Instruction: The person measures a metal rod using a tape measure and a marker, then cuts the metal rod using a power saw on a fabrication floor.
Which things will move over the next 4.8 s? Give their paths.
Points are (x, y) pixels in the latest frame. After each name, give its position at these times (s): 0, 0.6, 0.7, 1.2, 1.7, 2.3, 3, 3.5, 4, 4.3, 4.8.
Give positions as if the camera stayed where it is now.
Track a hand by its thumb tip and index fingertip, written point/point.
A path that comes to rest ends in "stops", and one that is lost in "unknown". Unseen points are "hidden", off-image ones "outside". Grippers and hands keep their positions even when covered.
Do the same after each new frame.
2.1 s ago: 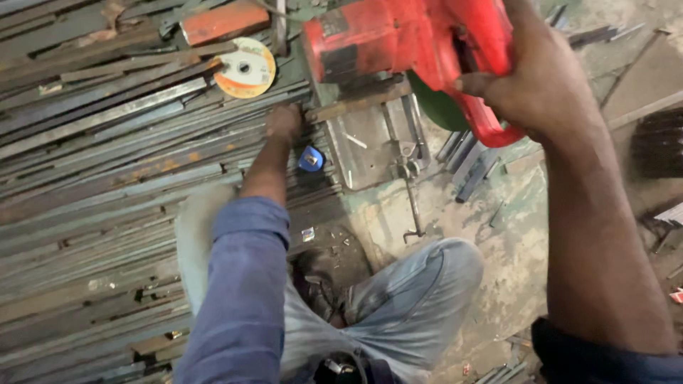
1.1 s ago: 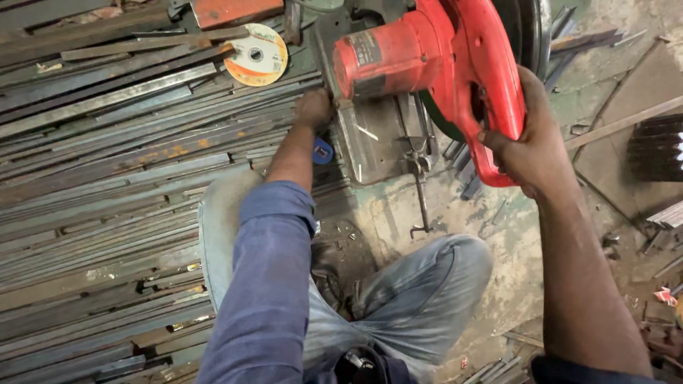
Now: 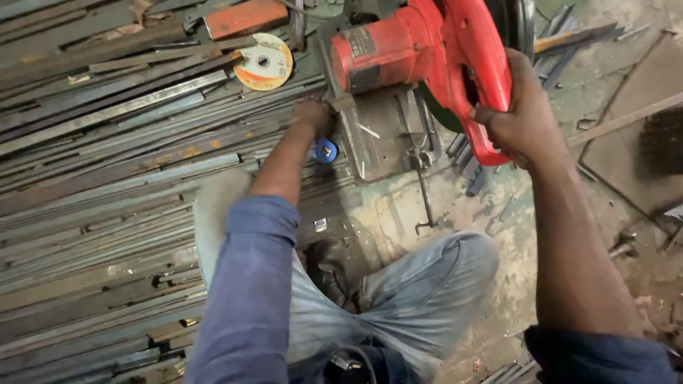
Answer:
red chop saw: (438, 59) (458, 87) (455, 83) (459, 81) (458, 82) (453, 81) (443, 86) (441, 78) outside outside outside
long rusty metal bar: (224, 142) (213, 144) (211, 140) (194, 147) (195, 143) (197, 142) (194, 157) (303, 98) stops
short rusty angle bar piece: hidden hidden hidden hidden hidden hidden hidden (573, 39) (573, 39) (560, 33) (552, 51)
left hand: (330, 118)/(326, 110) (321, 146)/(289, 112) (318, 145)/(289, 112) (318, 149)/(297, 117) (315, 151)/(286, 110) (318, 151)/(289, 107) (294, 101)/(288, 99) (322, 104)/(307, 64) (367, 36)/outside (372, 17)/outside (378, 15)/outside
right hand: (470, 112)/(491, 51) (472, 134)/(499, 76) (475, 134)/(506, 76) (475, 142)/(514, 82) (476, 146)/(513, 92) (473, 145)/(507, 91) (470, 142)/(502, 88) (457, 154)/(489, 123) (489, 128)/(480, 125) (463, 89)/(468, 79) (463, 50)/(465, 50)

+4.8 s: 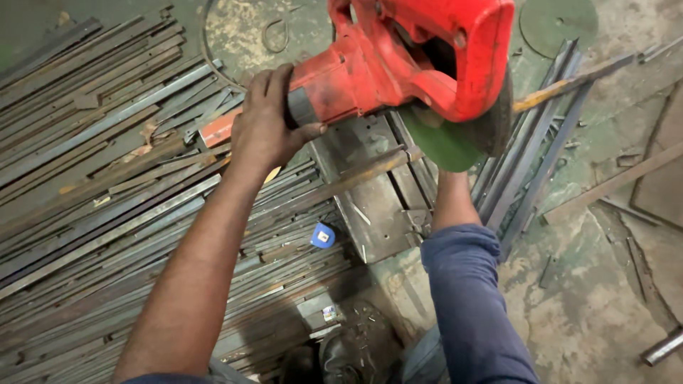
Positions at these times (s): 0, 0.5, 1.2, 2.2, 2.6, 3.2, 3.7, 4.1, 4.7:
red chop saw: (390, 69) (372, 88) (350, 118) stops
blue tape measure: (322, 236) (322, 236) (322, 236) (322, 236) (322, 236) (329, 241) (349, 289) (356, 310) (337, 302)
long rusty metal bar: (261, 219) (261, 219) (229, 256) (252, 234) (275, 233) (215, 257) stops
short rusty angle bar piece: (544, 95) (541, 136) (529, 167) stops
white chalk marker: (361, 214) (361, 214) (365, 224) (354, 286) (381, 318) (379, 305) (387, 323) (389, 330) hidden
left hand: (323, 134)/(285, 64) (306, 135)/(265, 68) (221, 251)/(199, 230) (258, 239)/(258, 231) (318, 231)/(315, 215) (335, 246)/(324, 223) (351, 281)/(355, 274) (367, 304)/(366, 281) (348, 296)/(344, 275)
right hand: (448, 111)/(452, 108) (512, 189)/(531, 183) (364, 235)/(366, 217) (357, 283)/(356, 265) (384, 312)/(375, 290) (371, 289)/(368, 292) (379, 295)/(377, 286) (370, 323)/(371, 294) (455, 263)/(454, 253)

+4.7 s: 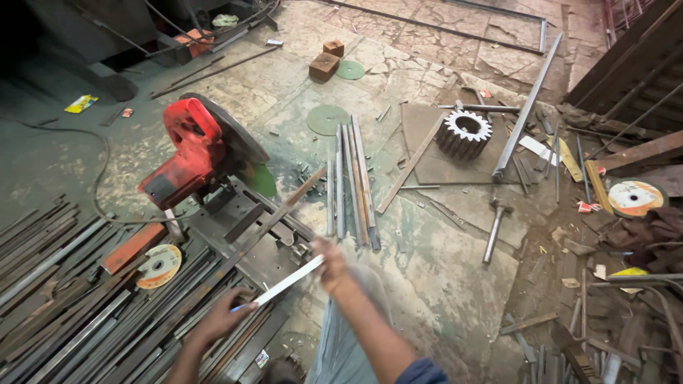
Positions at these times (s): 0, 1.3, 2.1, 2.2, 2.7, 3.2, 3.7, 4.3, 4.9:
blue tape measure: (241, 306) (182, 284) (178, 279) (174, 286) stops
white chalk marker: hidden (317, 257) (329, 251) (326, 251) (251, 266) (218, 260) (207, 267) (211, 268) (253, 248)
left hand: (254, 307)/(251, 295) (187, 280)/(181, 287) (186, 278)/(178, 283) (186, 282)/(174, 286) (187, 287)/(180, 286) stops
right hand: (318, 244)/(318, 241) (325, 257)/(317, 241) (336, 252)/(334, 244) (334, 252)/(332, 245) (260, 271)/(260, 261) (230, 262)/(229, 259) (214, 270)/(214, 266) (215, 271)/(213, 268) (260, 246)/(260, 245)

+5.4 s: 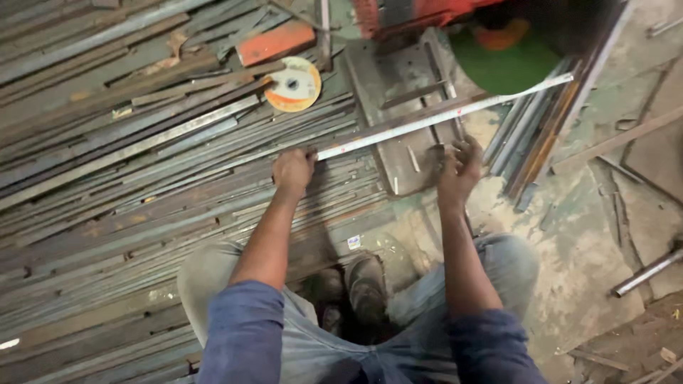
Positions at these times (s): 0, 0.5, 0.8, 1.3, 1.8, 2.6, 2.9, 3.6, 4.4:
red chop saw: (454, 21) (454, 21) outside (446, 19) (449, 15) (469, 28) (467, 30) (468, 75) (469, 73)
blue tape measure: (308, 158) (318, 172) (330, 186) (339, 188) stops
long rusty metal bar: (245, 176) (245, 176) (245, 176) (283, 169) (267, 170) (270, 152) stops
left hand: (316, 156)/(313, 151) (320, 170)/(314, 167) (323, 191)/(315, 177) (281, 171)/(267, 160) (235, 173)/(233, 173) (284, 151)/(283, 151) (266, 153)/(264, 154) (289, 144)/(289, 146) (288, 143)/(285, 144)
right hand: (448, 153)/(465, 136) outside outside outside outside outside/(530, 14) (526, 2)/(528, 5) (504, 128)/(509, 130) (505, 130)/(514, 130)

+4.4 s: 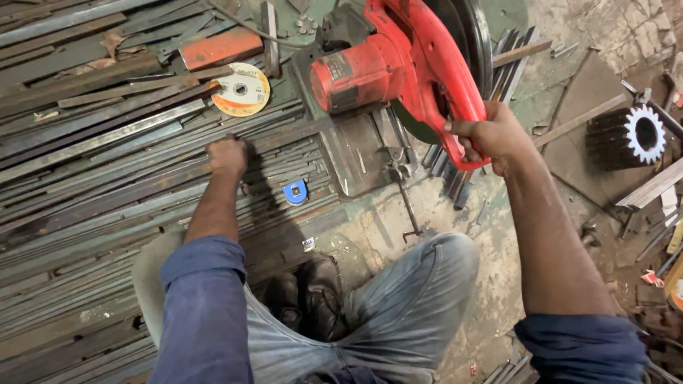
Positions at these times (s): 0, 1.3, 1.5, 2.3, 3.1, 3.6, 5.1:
red chop saw: (411, 75) (407, 75) (406, 75) (412, 73) (416, 76) (410, 77) (417, 42)
long rusty metal bar: (219, 162) (223, 158) (227, 156) (209, 154) (210, 150) (205, 158) (249, 146)
left hand: (240, 149)/(237, 150) (271, 187)/(270, 139) (272, 188)/(268, 137) (271, 178)/(265, 130) (272, 175)/(265, 128) (274, 175)/(265, 126) (327, 82)/(321, 19)
right hand: (447, 128)/(454, 127) (438, 132)/(442, 129) (436, 133)/(441, 130) (440, 140)/(438, 132) (440, 146)/(440, 132) (437, 148)/(437, 133) (501, 149)/(483, 133)

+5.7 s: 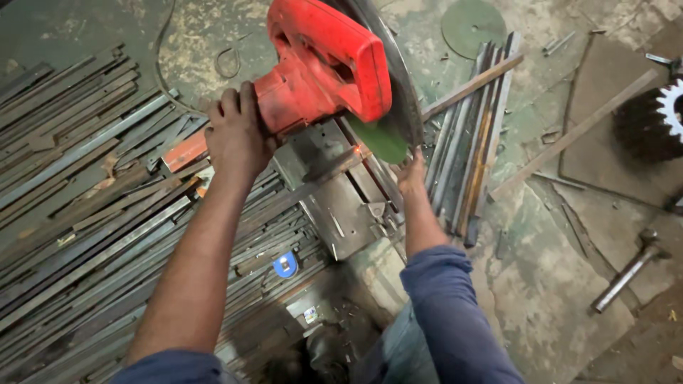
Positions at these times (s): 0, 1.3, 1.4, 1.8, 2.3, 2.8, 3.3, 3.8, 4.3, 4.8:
red chop saw: (326, 85) (326, 108) stops
blue tape measure: (285, 265) (285, 265) (285, 265) (285, 265) (285, 265) (285, 265) (297, 285) (318, 300) (339, 325) (326, 336)
long rusty metal bar: (240, 229) (240, 229) (240, 229) (201, 264) (197, 262) (218, 261) (229, 294) stops
short rusty angle bar piece: (464, 91) (477, 153) stops
white chalk marker: (337, 225) (337, 225) (337, 225) (337, 225) (349, 234) (348, 318) (362, 371) (361, 333) (362, 350) (357, 333)
left hand: (277, 144)/(246, 81) (244, 184)/(214, 139) (226, 216)/(196, 181) (198, 276)/(191, 261) (177, 274)/(177, 275) (252, 236)/(250, 224) (304, 279)/(307, 265) (319, 267)/(323, 261) (352, 308)/(338, 269) (342, 324)/(333, 275)
right hand: (421, 143)/(409, 140) (365, 244)/(364, 234) (364, 244)/(358, 233) (353, 224)/(353, 209) (358, 228)/(358, 221) (363, 313)/(354, 301) (359, 337)/(350, 324) (351, 290)/(348, 285) (343, 313)/(335, 288) (334, 302)/(335, 289)

